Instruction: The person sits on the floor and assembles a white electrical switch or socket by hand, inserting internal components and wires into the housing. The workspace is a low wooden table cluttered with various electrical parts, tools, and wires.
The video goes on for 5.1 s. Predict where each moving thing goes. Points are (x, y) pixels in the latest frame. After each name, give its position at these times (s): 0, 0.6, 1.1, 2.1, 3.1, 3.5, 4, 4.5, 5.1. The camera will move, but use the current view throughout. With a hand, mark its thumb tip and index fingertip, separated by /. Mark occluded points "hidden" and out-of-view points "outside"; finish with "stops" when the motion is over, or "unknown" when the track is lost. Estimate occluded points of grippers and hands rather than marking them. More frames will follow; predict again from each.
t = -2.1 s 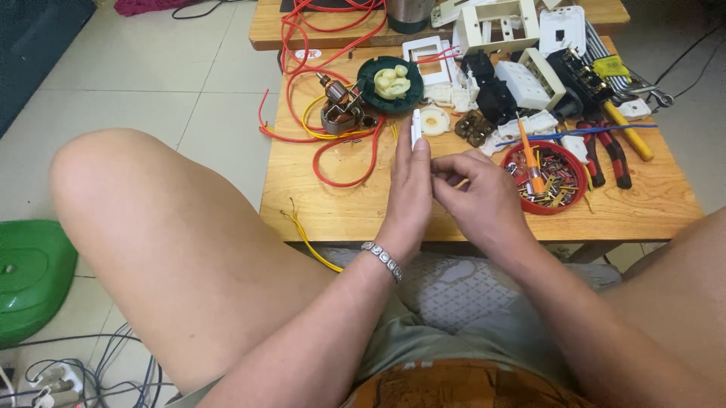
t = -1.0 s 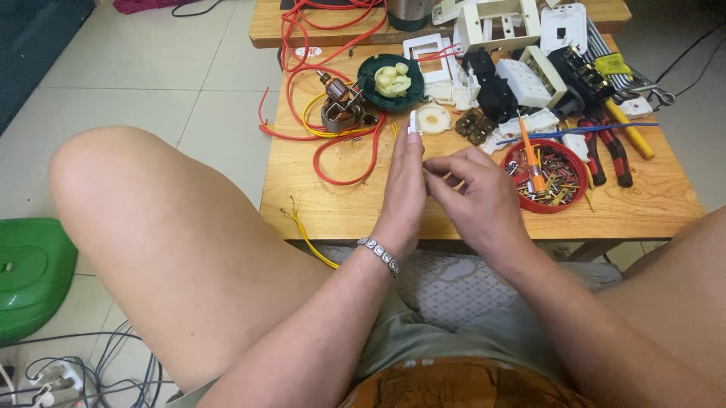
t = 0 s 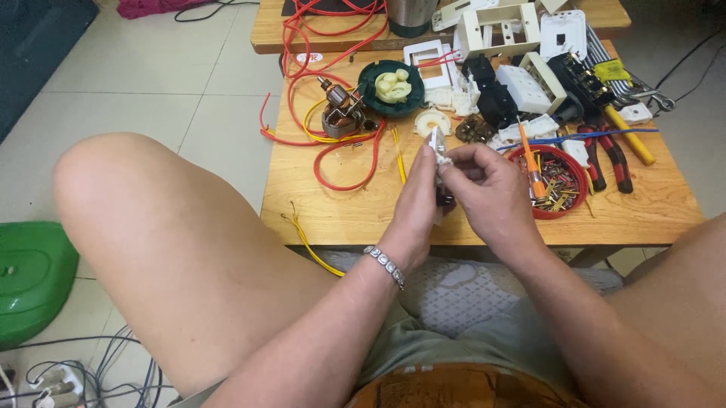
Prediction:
crumpled white tissue: (444, 162) (451, 182) (444, 159) (438, 172) (438, 180) (437, 182) (440, 180) (445, 171) (459, 166)
left hand: (426, 142)/(429, 133) (437, 149)/(440, 129) (428, 143)/(432, 128) (425, 141)/(428, 126) (418, 150)/(439, 163) (411, 148)/(439, 164) (420, 149)/(443, 158) (430, 147)/(439, 146) (427, 148)/(456, 154)
right hand: (441, 173)/(441, 163) (448, 171)/(443, 175) (443, 172)/(447, 155) (438, 176)/(436, 158) (448, 187)/(437, 178) (454, 187)/(440, 182) (452, 181)/(440, 170) (452, 177)/(449, 163) (468, 158)/(470, 161)

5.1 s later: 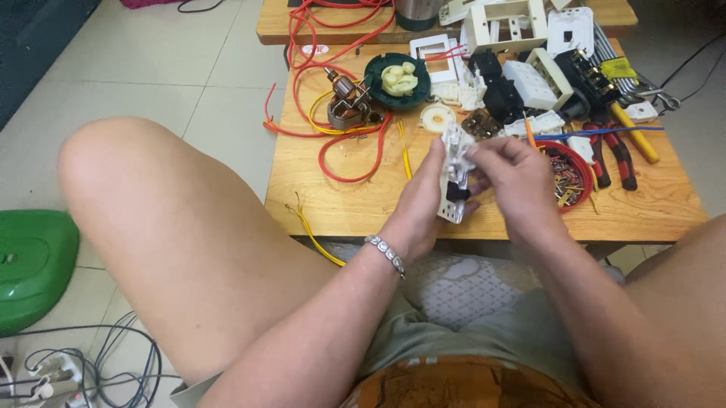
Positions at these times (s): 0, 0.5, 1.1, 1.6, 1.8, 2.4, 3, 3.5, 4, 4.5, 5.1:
white switch socket plate: (456, 173) (454, 163) (448, 164) (457, 159) (461, 159) (442, 155) (451, 160) (452, 166) (456, 166) (456, 167) (460, 162)
crumpled white tissue: (464, 159) (460, 152) (457, 151) (457, 162) (463, 176) (491, 131) (456, 145) (460, 143) (471, 146) (461, 152) (465, 148)
left hand: (433, 139)/(461, 147) (427, 131)/(460, 143) (423, 134)/(451, 144) (449, 143)/(460, 121) (454, 140)/(464, 118) (408, 129)/(449, 129) (421, 132)/(446, 140) (422, 130)/(457, 149) (440, 123)/(456, 137) (430, 131)/(453, 143) (453, 144)/(460, 128)
right hand: (474, 150)/(475, 154) (463, 159)/(465, 147) (460, 158)/(462, 150) (459, 171)/(461, 169) (464, 168)/(457, 171) (505, 131)/(504, 130) (453, 160)/(457, 139) (471, 147)/(471, 134) (465, 149)/(479, 137) (470, 153)/(473, 146) (470, 162)/(469, 157)

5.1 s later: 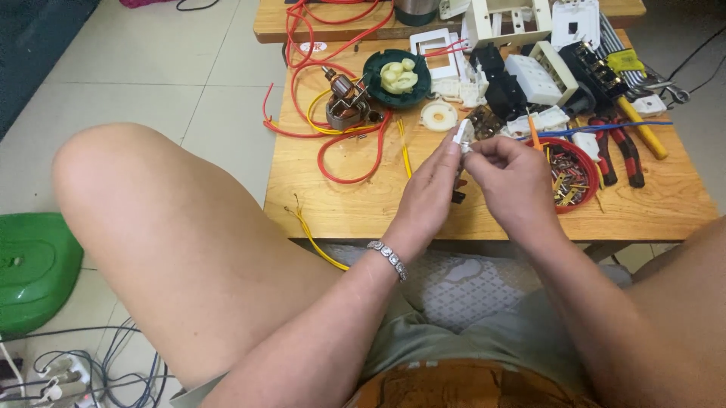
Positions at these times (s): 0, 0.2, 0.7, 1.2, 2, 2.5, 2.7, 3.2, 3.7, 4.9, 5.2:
white switch socket plate: (459, 162) (461, 164) (454, 161) (462, 162) (449, 162) (459, 153) (459, 157) (456, 170) (458, 168) (431, 146) (429, 145)
crumpled white tissue: (465, 147) (473, 153) (459, 142) (467, 143) (453, 146) (466, 148) (466, 162) (458, 132) (461, 132) (422, 179) (430, 166)
left hand: (452, 143)/(459, 127) (442, 136)/(462, 139) (436, 125)/(450, 129) (448, 142)/(460, 132) (419, 130)/(445, 140) (454, 135)/(462, 111) (439, 133)/(452, 124) (432, 136)/(462, 146) (441, 137)/(466, 141) (393, 122)/(431, 122) (388, 118)/(430, 118)
right hand: (470, 162)/(469, 156) (476, 144)/(475, 146) (464, 156)/(468, 143) (470, 157)/(473, 153) (461, 157)/(461, 140) (466, 162)/(465, 155) (466, 158)/(463, 156) (466, 139)/(469, 130) (467, 138)/(473, 130) (426, 179)/(418, 168) (433, 168)/(433, 147)

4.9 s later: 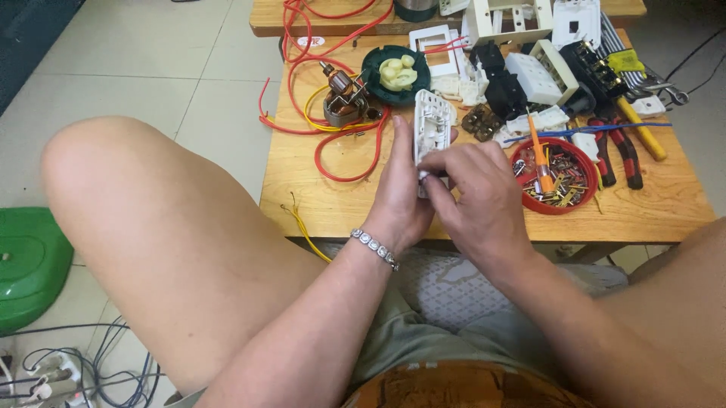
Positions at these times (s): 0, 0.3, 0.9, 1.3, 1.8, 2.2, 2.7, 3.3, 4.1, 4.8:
white switch socket plate: (432, 143) (430, 142) (422, 137) (435, 141) (431, 140) (435, 138) (417, 133) (431, 140) (390, 135) (392, 137)
crumpled white tissue: (424, 177) (432, 163) (423, 163) (440, 155) (433, 162) (431, 170) (459, 145) (455, 156) (498, 122) (427, 173)
left hand: (394, 118)/(432, 119) (389, 114)/(431, 114) (387, 109)/(412, 104) (400, 111)/(434, 107) (404, 112)/(424, 102) (405, 116)/(429, 107) (376, 107)/(426, 104) (399, 107)/(441, 112) (352, 119)/(400, 105) (355, 109)/(409, 120)
right hand: (427, 177)/(420, 166) (435, 166)/(435, 144) (427, 174)/(421, 155) (449, 160)/(457, 139) (433, 163)/(427, 149) (435, 184)/(432, 174) (468, 155)/(471, 139) (457, 165)/(452, 154) (507, 121)/(507, 130) (419, 180)/(425, 173)

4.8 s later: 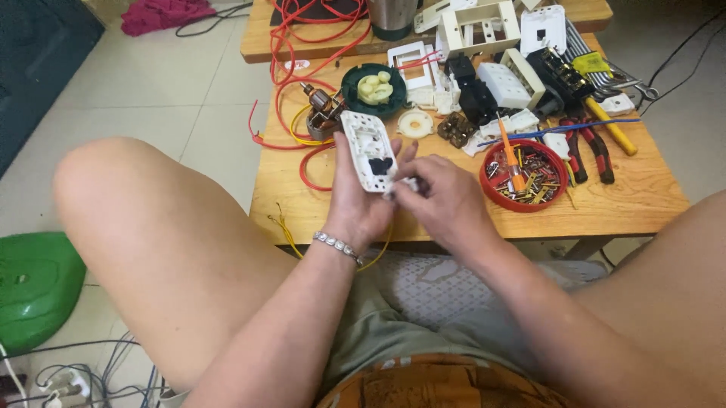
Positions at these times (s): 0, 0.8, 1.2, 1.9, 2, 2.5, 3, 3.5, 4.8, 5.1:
white switch socket plate: (370, 151) (376, 149) (374, 153) (375, 144) (399, 156) (414, 169) (415, 172) (422, 171) (427, 186) (426, 182)
crumpled white tissue: (399, 182) (401, 185) (384, 189) (420, 171) (435, 161) (445, 142) (447, 144) (456, 154) (444, 161) (446, 161)
left hand: (332, 127)/(386, 134) (341, 132)/(394, 133) (338, 135)/(396, 138) (362, 121)/(372, 127) (394, 124)/(390, 131) (397, 134)/(409, 143) (404, 139)/(417, 156) (403, 141)/(426, 155) (413, 156)/(428, 170) (412, 157)/(424, 169)
right hand: (392, 189)/(398, 182) (399, 185)/(398, 180) (382, 196)/(379, 179) (417, 171)/(419, 162) (432, 165)/(432, 153) (442, 149)/(442, 139) (445, 150)/(444, 140) (447, 156)/(450, 147) (438, 158)/(439, 152) (442, 165)/(458, 148)

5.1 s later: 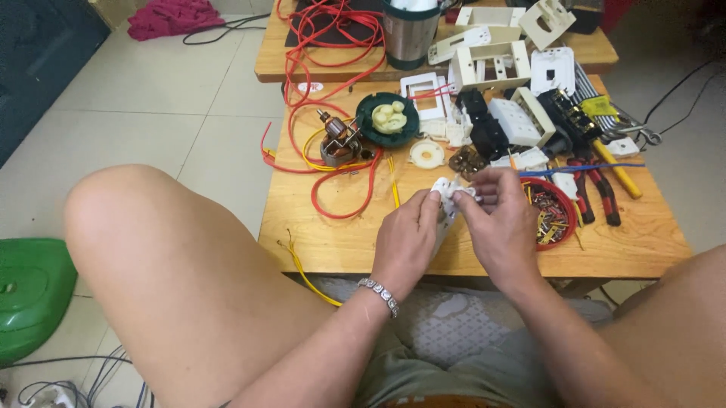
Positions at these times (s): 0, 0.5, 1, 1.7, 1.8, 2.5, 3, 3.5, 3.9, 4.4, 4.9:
crumpled white tissue: (462, 193) (455, 190) (455, 194) (453, 198) (454, 193) (455, 193) (450, 193) (452, 191) (455, 190) (448, 189) (447, 190)
right hand: (458, 197)/(474, 181) (451, 196)/(461, 187) (459, 203)/(462, 192) (459, 206)/(458, 197) (461, 201)/(462, 193) (456, 207)/(458, 198) (459, 204)/(460, 199) (458, 202)/(457, 194) (460, 202)/(459, 192) stops

